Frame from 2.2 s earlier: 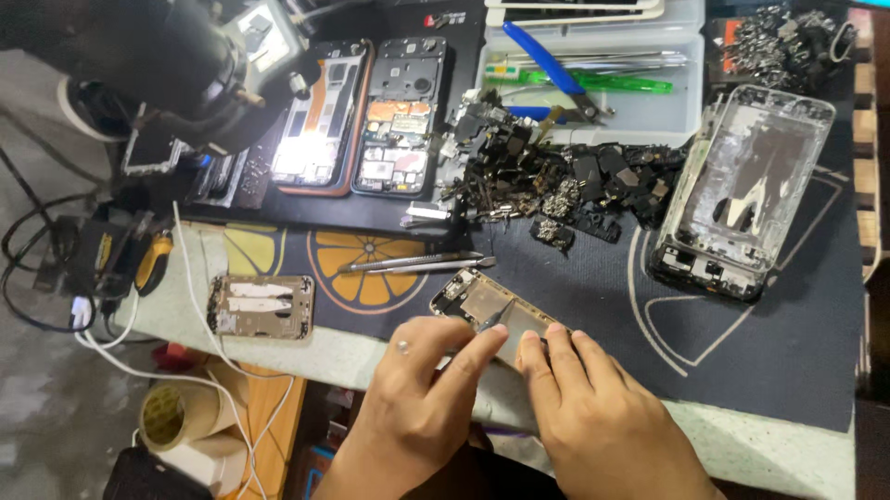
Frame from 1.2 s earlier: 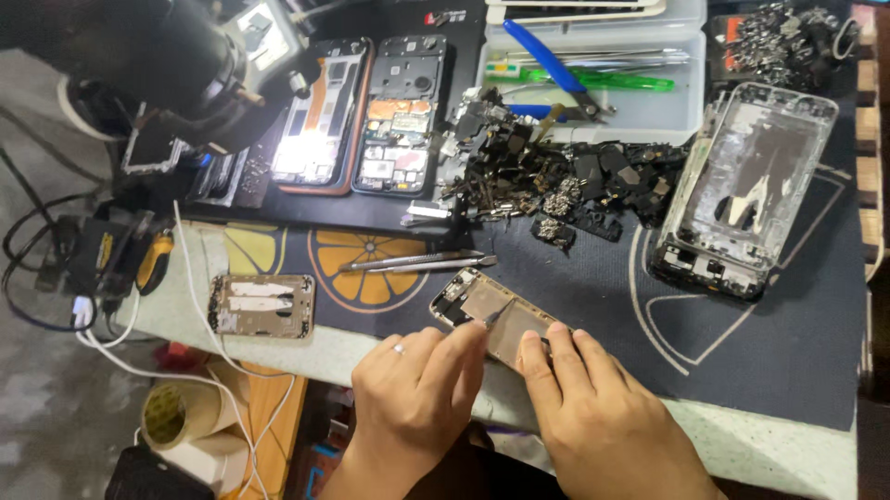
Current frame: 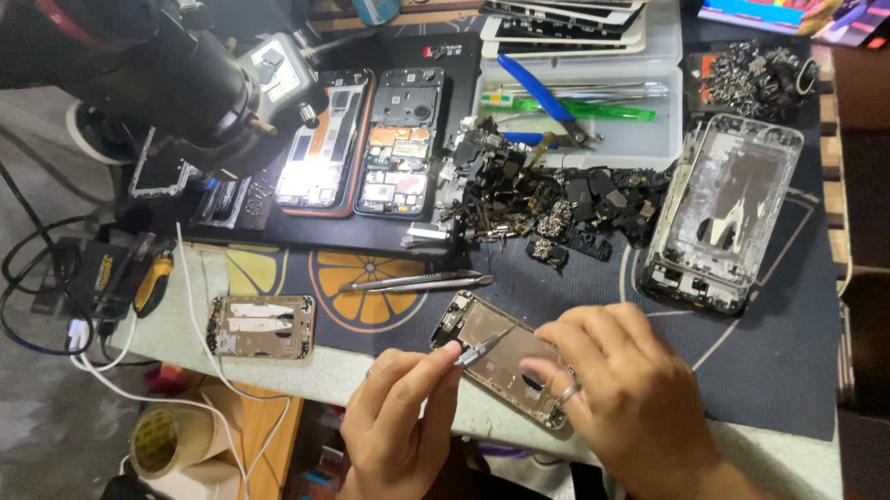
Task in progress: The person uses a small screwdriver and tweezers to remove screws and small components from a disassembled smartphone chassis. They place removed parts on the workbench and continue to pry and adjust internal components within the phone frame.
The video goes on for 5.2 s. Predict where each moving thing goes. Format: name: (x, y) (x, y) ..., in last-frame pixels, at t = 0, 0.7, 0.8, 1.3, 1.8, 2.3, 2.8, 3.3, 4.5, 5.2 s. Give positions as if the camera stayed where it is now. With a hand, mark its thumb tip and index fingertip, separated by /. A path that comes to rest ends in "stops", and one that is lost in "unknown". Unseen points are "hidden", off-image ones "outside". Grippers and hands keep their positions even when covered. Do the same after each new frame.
gold smartphone chassis: (508, 364) (508, 364) (508, 364) (506, 360) (492, 352) stops
small silver screwdriver with red cap: (469, 357) (473, 346) (472, 350) (442, 336) (438, 351) (472, 361) (480, 361) (480, 362) (484, 366) (496, 357)
left hand: (457, 365)/(449, 343) (457, 355)/(448, 341) (456, 355)/(447, 341) (425, 339)/(414, 323) (422, 358)/(411, 349) (460, 390)/(472, 371) (468, 392)/(482, 362) (470, 392)/(481, 365) (470, 417)/(494, 375) (484, 393)/(482, 366)
right hand: (534, 372)/(545, 332) (552, 278)/(548, 245) (550, 278)/(552, 246) (537, 450)/(546, 355) (530, 416)/(538, 363) (533, 415)/(534, 362) (531, 415)/(530, 360) (532, 418)/(530, 362) (536, 414)/(537, 359) (540, 416)/(534, 363)

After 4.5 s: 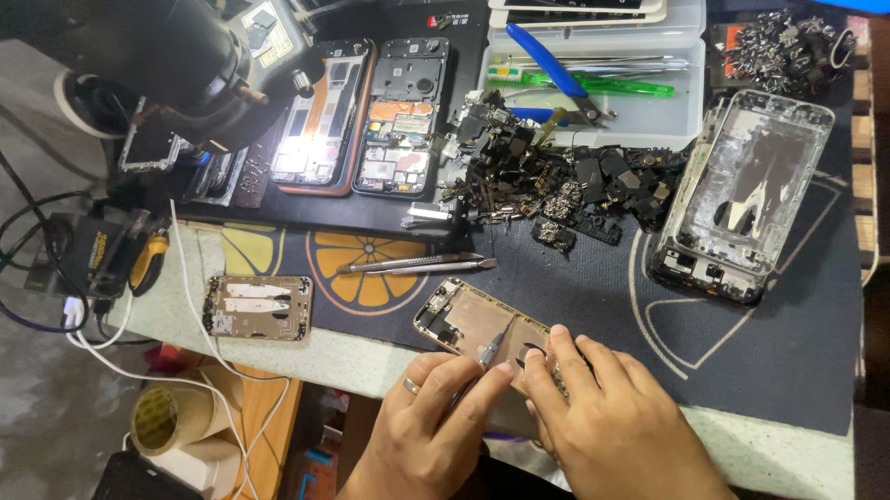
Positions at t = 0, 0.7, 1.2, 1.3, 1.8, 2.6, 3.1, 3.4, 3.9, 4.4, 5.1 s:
gold smartphone chassis: (496, 336) (495, 341) (494, 341) (491, 340) (492, 336) (499, 356) (496, 352) (496, 352) (499, 351) (490, 334) (492, 332)
small silver screwdriver with red cap: (487, 357) (500, 349) (496, 344) (494, 342) (494, 343) (474, 368) (469, 364) (447, 342) (426, 348) (445, 356) (439, 358)
left hand: (471, 409)/(497, 367) (486, 385)/(485, 357) (482, 370)/(484, 337) (478, 376)/(487, 346) (478, 376)/(484, 340) (458, 391)/(461, 374) (453, 382)/(452, 368) (434, 356)/(424, 345) (413, 351)/(403, 342) (433, 367)/(421, 361) (433, 374)/(418, 371)
right hand: (539, 407)/(542, 351) (543, 409)/(538, 354) (531, 403)/(536, 358) (532, 405)/(538, 358) (536, 411)/(536, 358) (531, 372)/(545, 331) (555, 312)/(543, 295) (546, 259)/(547, 232) (546, 418)/(552, 353) (559, 401)/(550, 351) (563, 389)/(555, 346)

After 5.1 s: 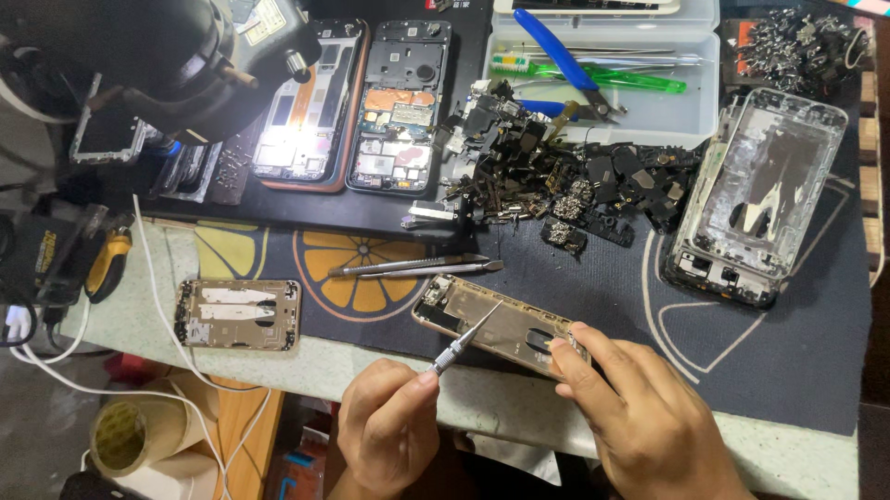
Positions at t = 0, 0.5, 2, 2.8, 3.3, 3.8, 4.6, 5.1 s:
gold smartphone chassis: (501, 329) (499, 330) (502, 333) (499, 333) (508, 349) stops
small silver screwdriver with red cap: (445, 358) (451, 360) (526, 352) (518, 345) (488, 361) (467, 342) stops
left hand: (437, 375)/(425, 374) (442, 376)/(427, 375) (507, 379)/(526, 356) (496, 361)/(507, 341) (468, 365)/(467, 349) (451, 343)/(440, 338) stops
right hand: (572, 385)/(565, 342) (564, 394)/(560, 348) (556, 398)/(555, 347) (558, 401)/(552, 350) (542, 417)/(553, 345) (564, 339)/(551, 318) (555, 340)/(547, 321) (553, 342)/(548, 324)

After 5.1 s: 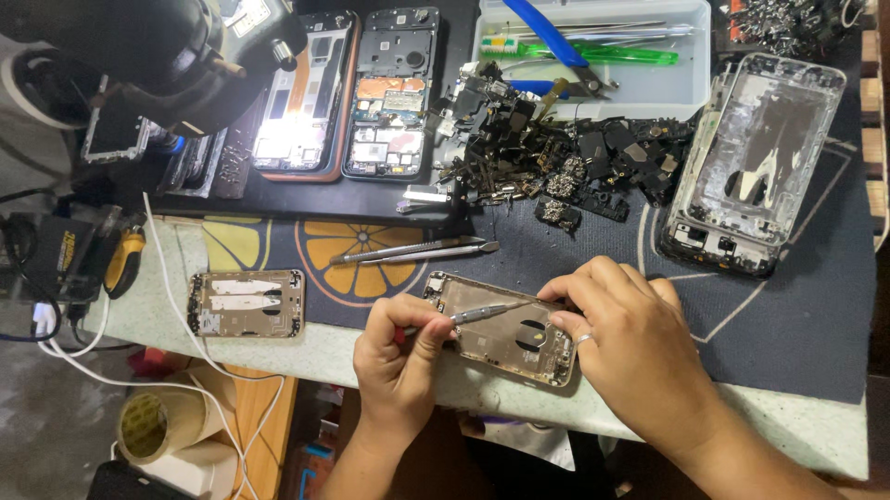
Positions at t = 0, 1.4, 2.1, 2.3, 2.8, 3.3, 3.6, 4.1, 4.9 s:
left hand: (447, 321)/(434, 325) (451, 323)/(434, 329) (495, 332)/(442, 316) (472, 310)/(431, 288) (465, 304)/(431, 286) (470, 308)/(425, 294) (471, 304)/(428, 291) (467, 307)/(419, 291) (468, 317)/(426, 295)
right hand: (552, 319)/(546, 302) (555, 319)/(550, 302) (556, 320)/(546, 301) (559, 320)/(549, 303) (545, 319)/(549, 306) (553, 325)/(558, 327) (549, 323)/(555, 333) (641, 274)/(656, 265) (538, 186)/(528, 167)

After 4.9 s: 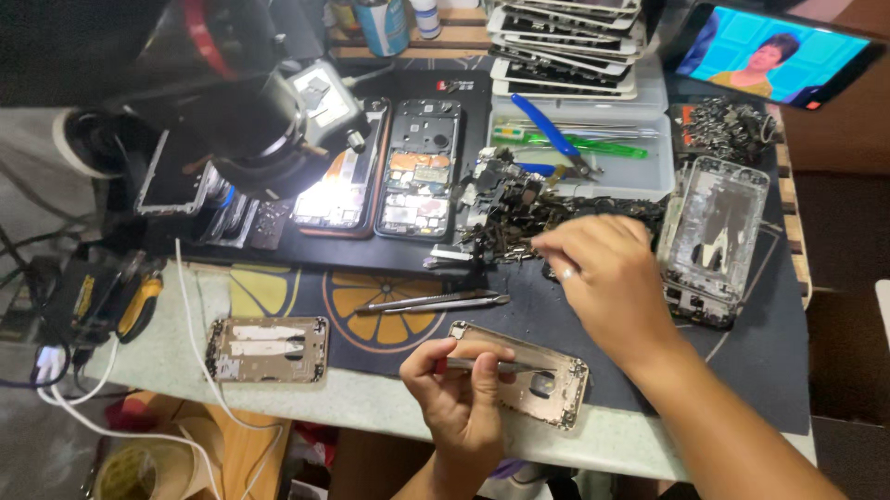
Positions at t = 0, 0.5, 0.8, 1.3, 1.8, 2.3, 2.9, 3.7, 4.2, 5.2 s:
gold smartphone chassis: (516, 374) (516, 374) (522, 378) (520, 372) (528, 371) (555, 364) (562, 361) (556, 363) (559, 364) (541, 367)
small silver screwdriver with red cap: (487, 365) (456, 365) (463, 374) (487, 404) (479, 386) (436, 374) (444, 372) (461, 369) (458, 371) (450, 383)
left hand: (490, 365)/(454, 345) (456, 366)/(418, 354) (471, 375)/(421, 369) (493, 399)/(456, 411) (483, 387)/(439, 386) (450, 369)/(408, 369) (447, 371)/(399, 360) (456, 380)/(440, 379) (457, 378)/(441, 382) (473, 379)/(439, 400)
right hand: (549, 256)/(541, 241) (582, 417)/(605, 316) (565, 444)/(601, 320) (571, 424)/(621, 308) (571, 432)/(609, 326) (595, 430)/(643, 341) (610, 431)/(619, 348) (598, 438)/(626, 345) (602, 437)/(622, 339) (593, 426)/(609, 345)

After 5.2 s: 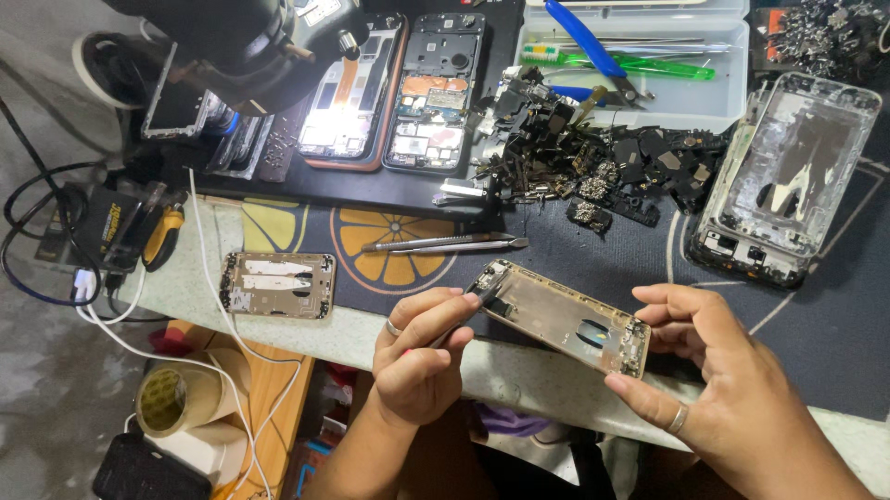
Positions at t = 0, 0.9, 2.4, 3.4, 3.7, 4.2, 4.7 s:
small silver screwdriver with red cap: (448, 331) (441, 335) (516, 309) stops
left hand: (475, 328)/(434, 348) (454, 331)/(423, 352) (514, 312)/(489, 334) (508, 310)/(470, 326) (502, 314)/(460, 331) (506, 316)/(470, 337) (514, 311)/(486, 330)
right hand: (612, 388)/(642, 301) (626, 395)/(625, 309) (605, 406)/(595, 314) (608, 410)/(594, 313) (607, 404)/(594, 311) (614, 388)/(595, 311) (609, 391)/(594, 315)

